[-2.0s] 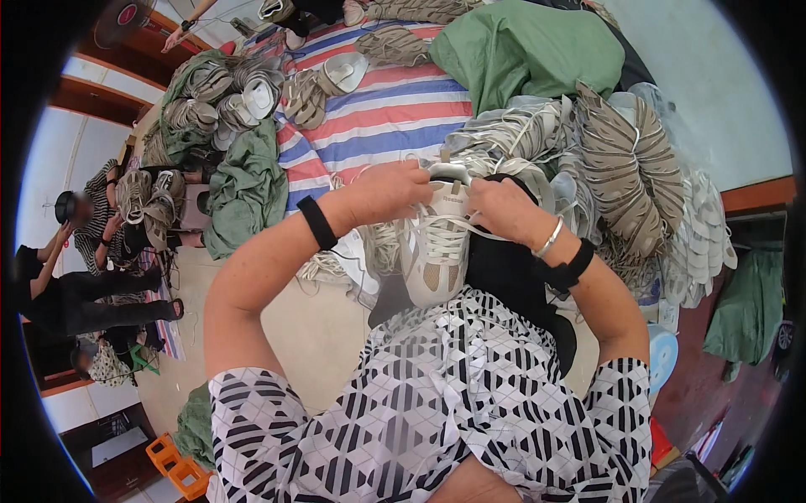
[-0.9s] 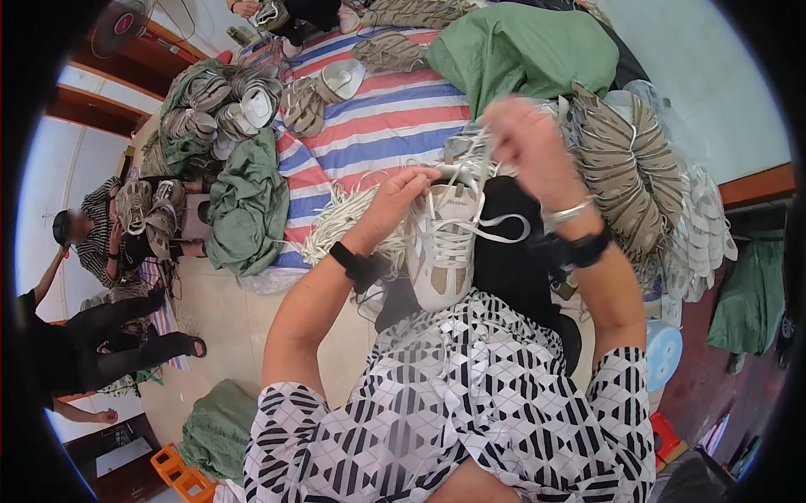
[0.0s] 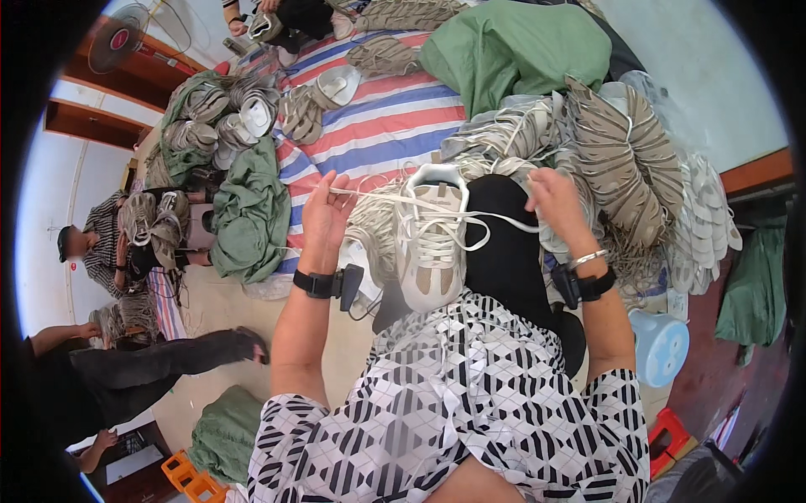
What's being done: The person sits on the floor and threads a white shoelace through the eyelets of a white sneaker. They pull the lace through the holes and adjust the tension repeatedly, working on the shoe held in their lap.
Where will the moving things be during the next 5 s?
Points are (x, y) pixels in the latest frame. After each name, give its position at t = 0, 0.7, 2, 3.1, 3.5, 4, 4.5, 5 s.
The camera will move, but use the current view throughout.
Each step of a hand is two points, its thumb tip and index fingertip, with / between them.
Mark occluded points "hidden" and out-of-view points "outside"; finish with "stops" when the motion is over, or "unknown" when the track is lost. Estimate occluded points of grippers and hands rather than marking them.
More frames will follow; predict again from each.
white and beige sneaker upper: (363, 258) (363, 258) (363, 258) (363, 258) (363, 258) (345, 258) (412, 219) (434, 218)
left hand: (320, 179)/(333, 173) (395, 207)/(401, 205) (403, 213)/(409, 200) (408, 209)/(412, 205) (353, 284)/(351, 282) (370, 249)/(369, 254) (362, 208)/(373, 195) (388, 194)/(399, 192)
right hand: (530, 183)/(530, 184) (478, 215)/(483, 215) (458, 190)/(458, 187) (499, 185)/(500, 180) (496, 211)/(486, 198) (503, 211)/(493, 197) (491, 196)/(486, 180) (461, 161)/(461, 158)

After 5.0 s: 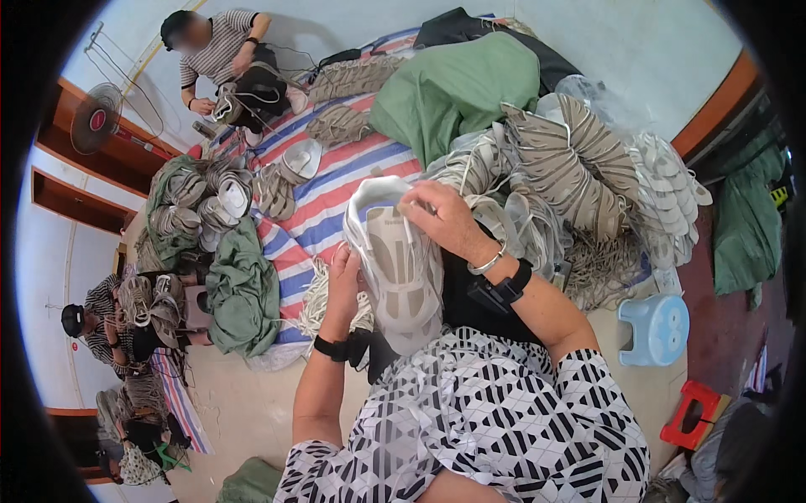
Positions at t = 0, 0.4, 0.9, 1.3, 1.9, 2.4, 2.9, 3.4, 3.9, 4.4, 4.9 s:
white and beige sneaker upper: (395, 264) (398, 278) (415, 272) (408, 257) (407, 264) (404, 268) (404, 268) (404, 268) (404, 268) (404, 268) (400, 274)
white shoelace: hidden hidden hidden (499, 202) (518, 185) (456, 287) (466, 252) (477, 249) (432, 296) (461, 280) (512, 257)
left hand: (357, 253)/(366, 249) (346, 266)/(340, 258) (410, 269)/(383, 225) (408, 273)/(369, 237) (408, 275)/(371, 235) (429, 306)/(443, 290) (404, 295)/(414, 304) (292, 333)/(295, 343) (411, 313)/(412, 311) (409, 307)/(410, 310) (384, 258)/(373, 231)
right hand: (409, 210)/(410, 208) (397, 236)/(406, 223) (424, 252)/(427, 232) (499, 208)/(494, 194) (522, 170)/(518, 175) (473, 272)/(481, 281) (535, 206)/(540, 213) (656, 155)/(655, 164) (435, 285)/(438, 289) (503, 233)/(501, 222) (409, 251)/(405, 246)

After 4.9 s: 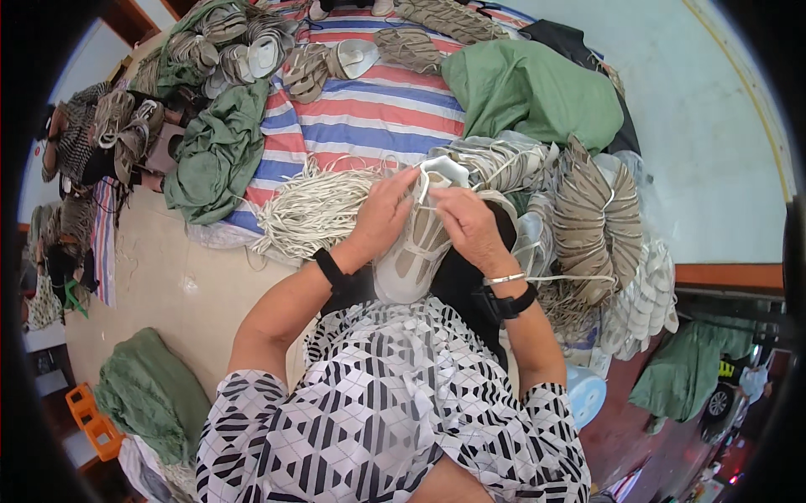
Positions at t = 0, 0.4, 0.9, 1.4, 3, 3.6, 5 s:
white and beige sneaker upper: (419, 230) (417, 233) (431, 226) (433, 231) (419, 228) (413, 224) (393, 214)
white shoelace: (535, 279) (548, 281) (529, 286) (521, 285) (502, 281) (506, 284) (454, 253)
left hand: (408, 203)/(414, 171) (413, 215)/(417, 182) (424, 243)/(431, 216) (420, 240)/(415, 218) (411, 249)/(422, 241) (418, 246)/(414, 240) (74, 218)/(75, 216)
right hand: (443, 214)/(441, 206) (435, 211)/(433, 207) (455, 232)/(450, 228) (446, 254)/(446, 251) (442, 256)/(443, 251) (434, 255)/(435, 251) (635, 347)/(636, 346)

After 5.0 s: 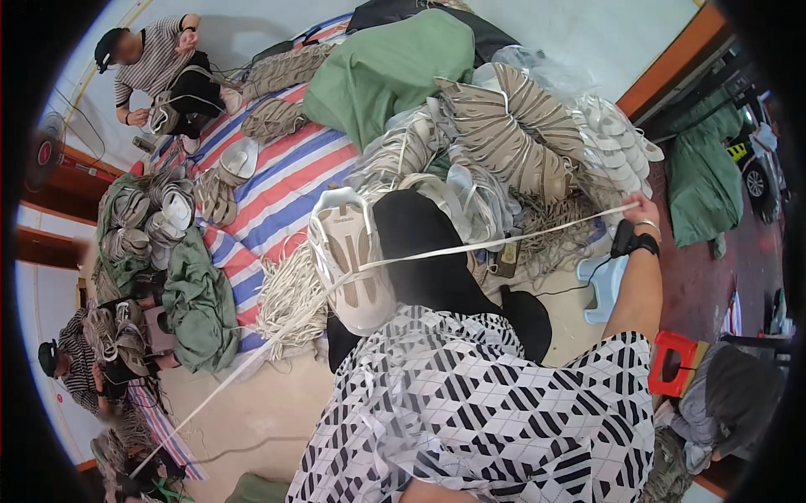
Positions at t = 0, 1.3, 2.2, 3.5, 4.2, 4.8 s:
white and beige sneaker upper: (351, 260) (368, 258) (370, 258) (375, 254) (330, 269) (325, 274)
white shoelace: (375, 264) (383, 263) (386, 282) (386, 283) (385, 297) (379, 298)
left hand: (128, 430)/(128, 428) (371, 261)/(364, 272) (369, 267)/(368, 263) (372, 277)/(369, 274) (360, 270)/(356, 270) (361, 274)/(355, 278)
right hand: (635, 197)/(635, 196) (395, 259)/(397, 259) (388, 277)/(397, 278) (384, 278)/(390, 282) (377, 281)/(378, 272) (373, 274)/(373, 274)

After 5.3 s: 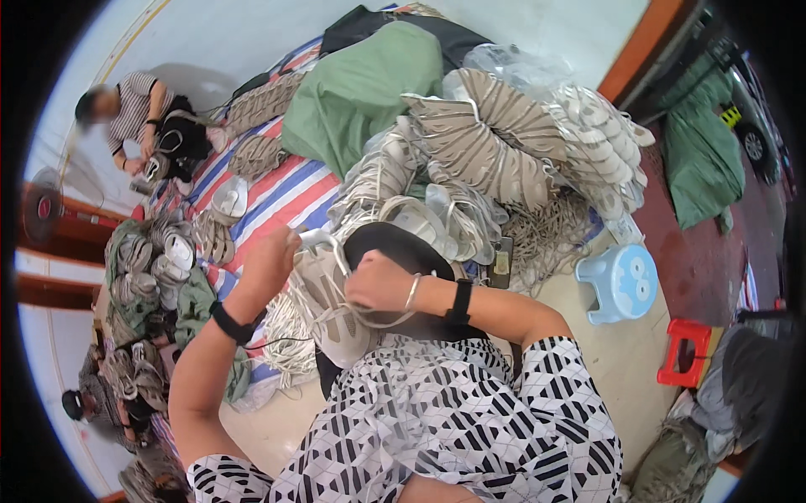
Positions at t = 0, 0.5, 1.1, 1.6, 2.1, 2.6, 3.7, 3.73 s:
white and beige sneaker upper: (331, 299) (322, 305) (316, 306) (317, 306) (328, 296) stops
white shoelace: (353, 314) (405, 280) (384, 289) (358, 315) (388, 280) (393, 284) (372, 319) (373, 318)
left hand: (303, 255)/(299, 253) (306, 301)/(307, 289) (318, 317)/(317, 314) (327, 316)/(324, 318) (331, 315)/(330, 321) (324, 325)/(313, 313) (325, 325)/(316, 320) (326, 324)/(316, 319)
right hand: (350, 293)/(349, 290) (528, 158)/(520, 151) (398, 331)/(409, 329) (325, 280)/(328, 287) (340, 305)/(336, 311) (331, 319)/(333, 318) (329, 315)/(328, 311) (331, 315)/(330, 310)

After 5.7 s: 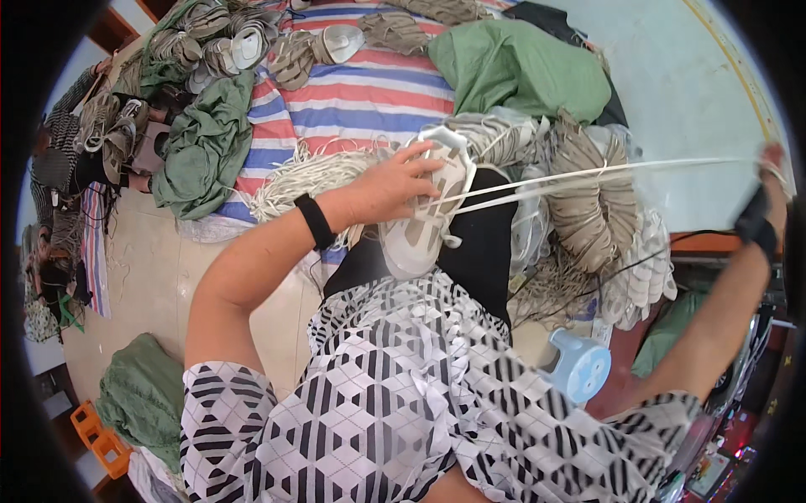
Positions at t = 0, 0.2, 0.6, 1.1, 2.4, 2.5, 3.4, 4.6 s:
white shoelace: (554, 184) (560, 196) (547, 186) (465, 194) (475, 219) (477, 207) (498, 134) (464, 191)
left hand: (404, 205)/(434, 195) (426, 181)/(450, 174) (500, 189)/(489, 208) (399, 210)/(397, 194) (428, 227)/(435, 220) (427, 227)/(432, 218) (409, 230)/(414, 203) (386, 211)/(403, 201)

